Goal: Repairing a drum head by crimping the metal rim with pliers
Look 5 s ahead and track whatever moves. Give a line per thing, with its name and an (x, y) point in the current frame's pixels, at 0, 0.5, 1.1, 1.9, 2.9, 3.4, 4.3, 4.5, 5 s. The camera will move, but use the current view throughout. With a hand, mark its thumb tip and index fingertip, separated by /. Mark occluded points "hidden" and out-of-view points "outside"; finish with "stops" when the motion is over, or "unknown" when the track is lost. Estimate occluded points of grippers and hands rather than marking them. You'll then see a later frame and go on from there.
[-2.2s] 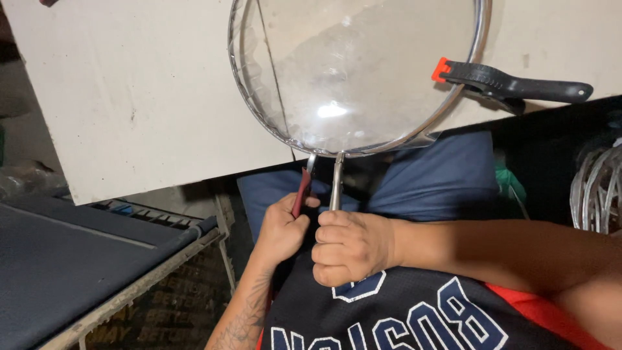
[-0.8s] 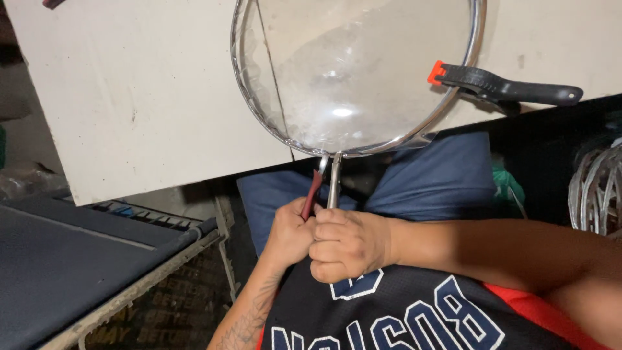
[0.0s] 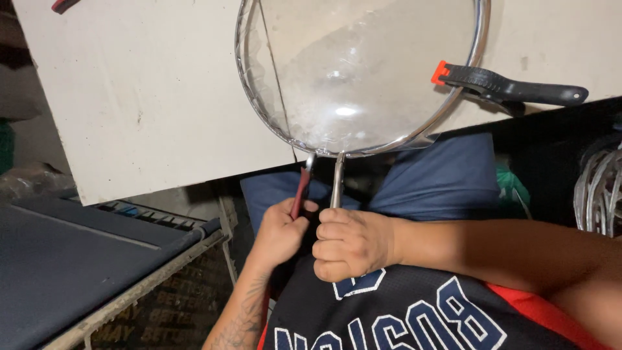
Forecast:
clear drum head with metal rim: (360, 43) (361, 44) (361, 43) (363, 43) (363, 40) (351, 39) (342, 38) (339, 39) (336, 40)
red-handled slip-joint pliers: (303, 185) (301, 183) (302, 183) (234, 138) (227, 128) stops
silver locking pliers: (337, 192) (337, 193) (337, 193) (335, 188) (339, 193) (292, 236) (330, 205) (333, 201) (341, 188)
left hand: (303, 220)/(314, 210) (298, 219)/(308, 216) (299, 221)/(308, 220) (240, 174)/(230, 162) (344, 224)/(364, 192) (291, 293)/(322, 216) (348, 258)/(349, 214) (350, 255)/(345, 201) (351, 232)/(340, 167)
right hand: (319, 269)/(321, 265) (318, 269)/(321, 265) (318, 267)/(319, 264) (313, 256)/(315, 248) (374, 225)/(366, 207) (370, 143)/(381, 127) (347, 126)/(355, 133) stops

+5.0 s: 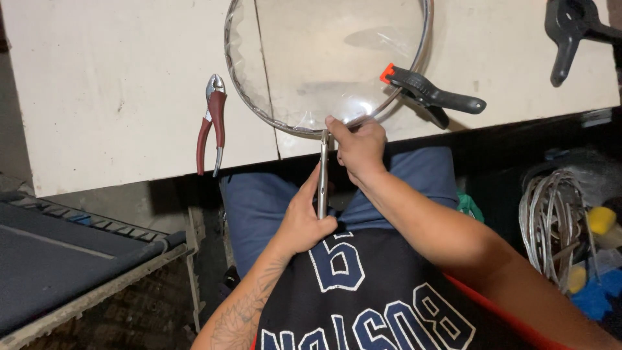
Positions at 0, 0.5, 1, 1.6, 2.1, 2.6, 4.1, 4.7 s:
red-handled slip-joint pliers: (214, 120) (214, 120) (214, 120) (214, 120) (214, 120) (214, 120) (214, 120) (208, 138)
left hand: (332, 219)/(323, 159) (333, 218)/(327, 162) (339, 215)/(336, 172) (334, 214)/(325, 163) (334, 213)/(328, 165) (331, 209)/(337, 196) (242, 137)/(199, 120) (224, 161)/(213, 165)
right hand: (330, 118)/(339, 131) (333, 116)/(341, 132) (333, 116)/(339, 136) (338, 120)/(339, 142) (338, 122)/(341, 136) (338, 125)/(339, 138) (304, 238)/(298, 231) (303, 237)/(296, 235)

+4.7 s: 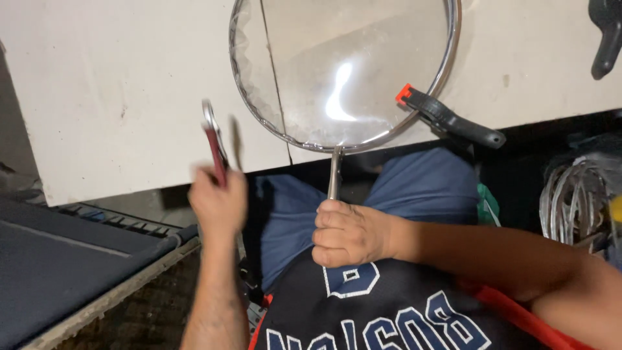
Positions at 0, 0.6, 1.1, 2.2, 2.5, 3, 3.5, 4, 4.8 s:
red-handled slip-joint pliers: (215, 148) (296, 184) (297, 182) (300, 184) (305, 185) (311, 185) (309, 186) (316, 187) (291, 183)
left hand: (233, 173)/(222, 176) (295, 221)/(306, 207) (295, 219)/(306, 206) (296, 221)/(307, 214) (301, 222)/(311, 216) (309, 220)/(318, 209) (308, 222)/(316, 217) (317, 219)/(319, 224) (290, 221)/(301, 212)
right hand: (320, 258)/(312, 253) (328, 267)/(315, 262) (331, 267)/(317, 262) (327, 270)/(315, 261) (326, 268)/(313, 260) (325, 267)/(310, 261) (324, 264)/(309, 259) (321, 263)/(308, 258) (329, 269)/(318, 264)

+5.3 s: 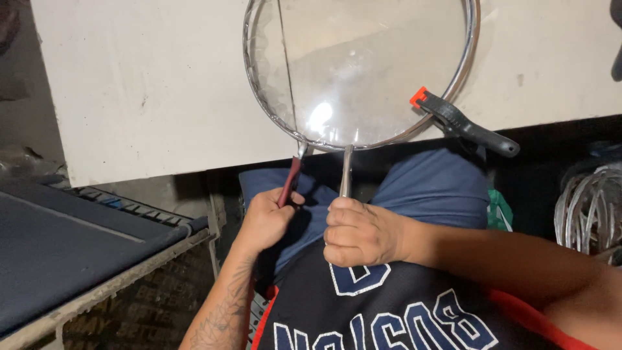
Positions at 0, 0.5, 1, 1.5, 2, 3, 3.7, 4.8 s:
clear drum head with metal rim: (359, 43) (358, 43) (362, 46) (368, 31) (367, 31) (366, 27) (344, 50) (337, 42)
red-handled slip-joint pliers: (293, 173) (286, 173) (270, 168) (226, 109) (214, 112) stops
silver locking pliers: (345, 187) (345, 187) (343, 183) (332, 172) (326, 172) (259, 131) (239, 133) (239, 133)
black spring clamp with orange tips: (457, 122) (457, 122) (457, 122) (457, 122) (457, 122) (452, 124) (387, 161) (553, 104)
left hand: (291, 209)/(302, 203) (283, 207)/(293, 202) (264, 201)/(271, 200) (235, 137)/(220, 127) (312, 174)/(344, 171) (277, 153)/(240, 124) (346, 171)/(340, 165) (335, 147)/(345, 155)
right hand: (332, 254)/(320, 251) (332, 255)/(320, 251) (327, 248)/(314, 241) (318, 205)/(296, 213) (340, 226)/(303, 220) (510, 133)/(458, 134) (394, 195)/(395, 174) (519, 154)/(573, 119)

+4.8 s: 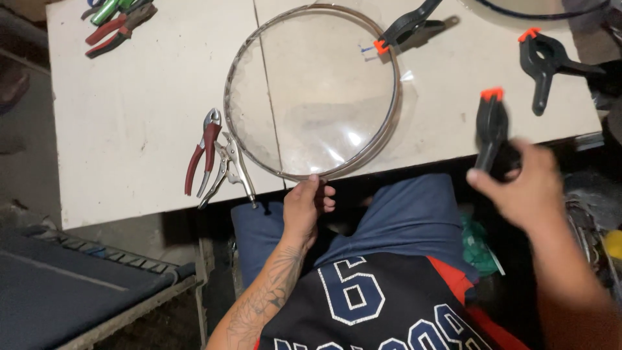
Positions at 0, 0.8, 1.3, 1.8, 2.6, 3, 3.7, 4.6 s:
clear drum head with metal rim: (312, 91) (314, 93) (330, 91) (333, 96) (343, 94) stops
silver locking pliers: (230, 166) (230, 166) (230, 166) (232, 167) (262, 219) (316, 228) (327, 213) (323, 217)
black spring clamp with orange tips: (492, 134) (490, 104) stops
left hand: (314, 176)/(324, 184) (285, 193)/(268, 178) (315, 202)/(299, 172) (261, 200)/(215, 172) (285, 260)/(281, 213) (323, 266)/(324, 222) (331, 249)/(337, 211) (329, 247)/(333, 235)
right hand: (472, 176)/(510, 145) (374, 137)/(375, 132) (381, 153)/(387, 138) (351, 185)/(344, 193) (338, 175)/(354, 167) (332, 166)/(349, 171) (333, 163)/(345, 172) (344, 171)/(347, 179)

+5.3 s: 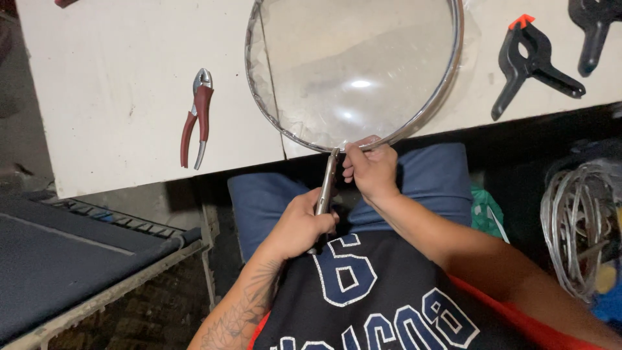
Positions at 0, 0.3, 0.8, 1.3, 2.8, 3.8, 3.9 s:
red-handled slip-joint pliers: (199, 114) (199, 114) (199, 114) (199, 114) (199, 116) (292, 188) (293, 187)
left hand: (334, 223)/(336, 213) (341, 223)/(341, 213) (340, 221)/(338, 214) (341, 222)/(338, 220) (206, 131)/(189, 126) (289, 222)/(301, 206) (289, 223)/(300, 206)
right hand: (347, 145)/(346, 155) (348, 145)/(345, 159) (348, 145)/(346, 156) (347, 146)/(344, 163) (306, 243)/(301, 240) (316, 267)/(308, 265) (316, 267)/(307, 265)

